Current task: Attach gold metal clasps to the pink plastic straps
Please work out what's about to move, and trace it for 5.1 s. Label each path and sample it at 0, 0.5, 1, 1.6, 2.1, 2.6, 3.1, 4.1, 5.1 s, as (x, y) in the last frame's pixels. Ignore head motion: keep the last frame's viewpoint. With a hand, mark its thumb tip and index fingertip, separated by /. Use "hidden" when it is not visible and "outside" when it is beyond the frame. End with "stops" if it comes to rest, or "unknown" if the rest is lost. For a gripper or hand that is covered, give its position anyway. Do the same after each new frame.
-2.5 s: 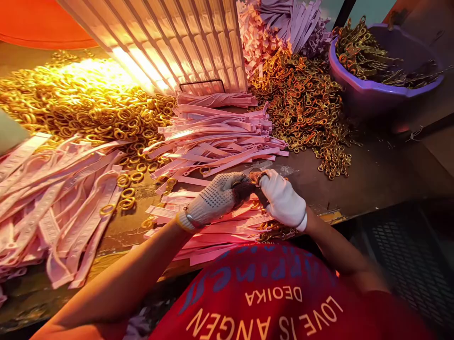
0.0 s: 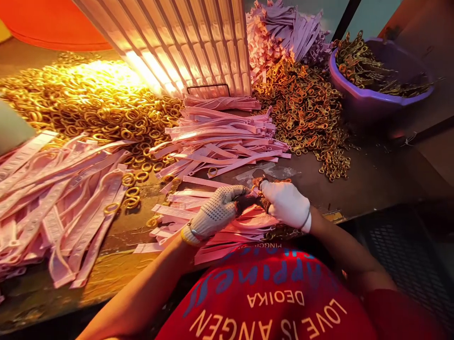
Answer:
handful of gold rings: hidden hidden (218, 200) (248, 214) (250, 217) (250, 215) (250, 214) (241, 217) (228, 210)
pink plastic strap: (231, 217) (240, 198) (248, 194) hidden hidden hidden hidden hidden hidden
handful of gold clasps: hidden hidden (327, 157) (300, 172) (275, 189) (271, 194) (275, 196) (264, 205) (265, 171)
right hand: (273, 200)/(262, 192) (266, 202)/(264, 197) (321, 159)/(325, 157) (303, 173)/(296, 166) (266, 195)/(266, 179) (267, 202)/(258, 187) (271, 200)/(266, 196) (265, 209)/(263, 205) (266, 171)/(265, 169)

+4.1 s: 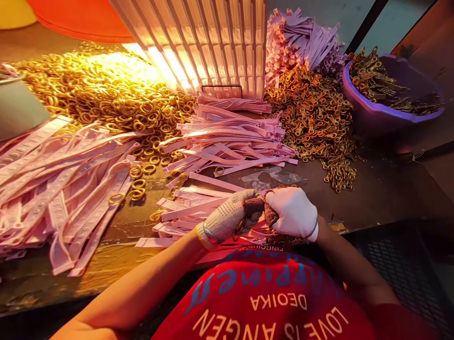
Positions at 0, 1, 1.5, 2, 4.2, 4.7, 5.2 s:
handful of gold rings: (247, 220) (233, 211) (227, 207) (150, 199) (242, 204) (251, 212) (254, 223)
pink plastic strap: (252, 165) (244, 167) (251, 186) (197, 203) hidden hidden hidden
handful of gold clasps: (268, 210) (270, 175) (274, 198) (222, 243) hidden hidden hidden
handful of gold clasps: hidden hidden hidden hidden (335, 170) (316, 176) (267, 204)
left hand: (269, 199)/(258, 210) (211, 164)/(213, 162) (243, 181)/(241, 192) (187, 142)/(198, 141) (250, 181)/(265, 187) (266, 197)/(270, 192) (270, 202)/(271, 202)
right hand: (269, 213)/(268, 209) (272, 175)/(271, 172) (265, 197)/(269, 206) (230, 247)/(221, 246) (337, 167)/(341, 167) (320, 174)/(318, 172) (264, 219)/(253, 203)

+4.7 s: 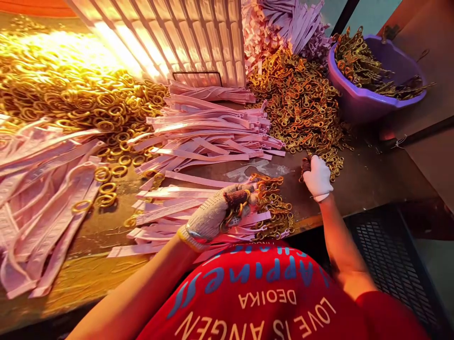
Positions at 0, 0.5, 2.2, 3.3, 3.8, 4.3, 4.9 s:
handful of gold rings: (236, 210) (239, 221) hidden hidden hidden (225, 215) (231, 220)
pink plastic strap: hidden hidden hidden (221, 223) (226, 199) hidden hidden
handful of gold clasps: (305, 167) (253, 200) (259, 188) (250, 193) (253, 206) hidden hidden
handful of gold clasps: hidden hidden hidden hidden hidden (289, 162) (257, 197)
left hand: (251, 193)/(256, 187) (256, 197)/(257, 197) (243, 174)/(239, 181) (243, 200)/(240, 205) (210, 197)/(216, 196) (235, 191)/(248, 191) (252, 196)/(256, 194)
right hand: (308, 165)/(307, 163) (251, 216)/(237, 200) (265, 197)/(257, 187) (260, 202)/(251, 196) (255, 209)/(253, 207) (292, 170)/(290, 164) (260, 207)/(245, 188)

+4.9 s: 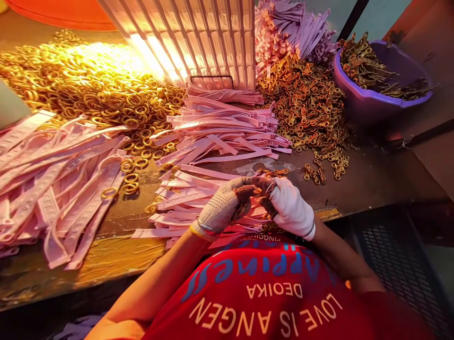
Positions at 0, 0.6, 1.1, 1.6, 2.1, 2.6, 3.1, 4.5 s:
handful of gold rings: (241, 208) (250, 208) (243, 199) hidden hidden hidden hidden (239, 218)
pink plastic strap: hidden hidden hidden (242, 157) (214, 221) (236, 205) hidden hidden
handful of gold clasps: (265, 189) (269, 186) (264, 184) (262, 183) (260, 182) (259, 190) (258, 197) hidden
left hand: (261, 186)/(264, 186) (264, 192)/(258, 200) (262, 177)/(252, 191) (267, 159)/(268, 158) (258, 176)/(250, 189) (254, 193)/(249, 202) (249, 201)/(248, 206) (258, 193)/(249, 207)
right hand: (268, 199)/(254, 180) (263, 196)/(258, 176) (263, 194)/(265, 189) unknown

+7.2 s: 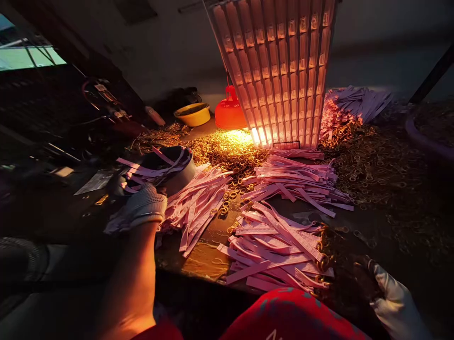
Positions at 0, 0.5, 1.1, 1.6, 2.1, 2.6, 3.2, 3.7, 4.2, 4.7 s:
handful of gold rings: hidden (232, 213) (305, 244) (296, 248) (299, 259) hidden hidden hidden hidden hidden
pink plastic strap: hidden hidden hidden hidden hidden hidden (312, 196) (309, 187) (301, 201) (296, 208)
handful of gold clasps: (362, 279) (335, 255) (325, 237) (329, 237) (326, 245) (330, 248) (342, 239) (339, 244) (324, 237) (320, 245)
right hand: (363, 283)/(352, 263) (338, 260)/(327, 242) (317, 238)/(317, 221) (325, 238)/(319, 217) (323, 253)/(313, 232) (334, 262)/(331, 255) (340, 239)/(335, 233) (340, 250)/(334, 234) (332, 247)/(326, 241) (331, 260)/(319, 247)

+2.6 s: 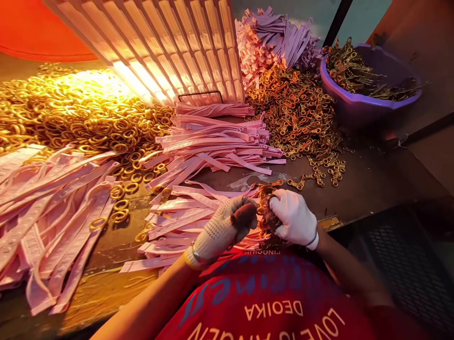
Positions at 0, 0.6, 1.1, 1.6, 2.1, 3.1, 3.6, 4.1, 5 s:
handful of gold rings: hidden hidden hidden hidden hidden (211, 232) (234, 226) (241, 235) hidden
pink plastic strap: hidden (245, 161) (240, 151) (229, 171) (227, 180) hidden hidden hidden hidden
handful of gold clasps: (268, 208) (277, 196) (276, 200) (261, 199) (261, 207) hidden hidden hidden hidden
left hand: (262, 205)/(255, 223) (249, 155)/(252, 153) (239, 145)/(242, 143) (255, 191)/(248, 206) (253, 211)/(250, 221) (214, 207)/(226, 200) (247, 204)/(257, 194) (257, 209)/(258, 191) (259, 217)/(261, 208)
right hand: (273, 218)/(270, 213) (275, 197)/(271, 192) (277, 205)/(270, 194) (270, 206)/(264, 202) (271, 216)/(260, 210) unknown

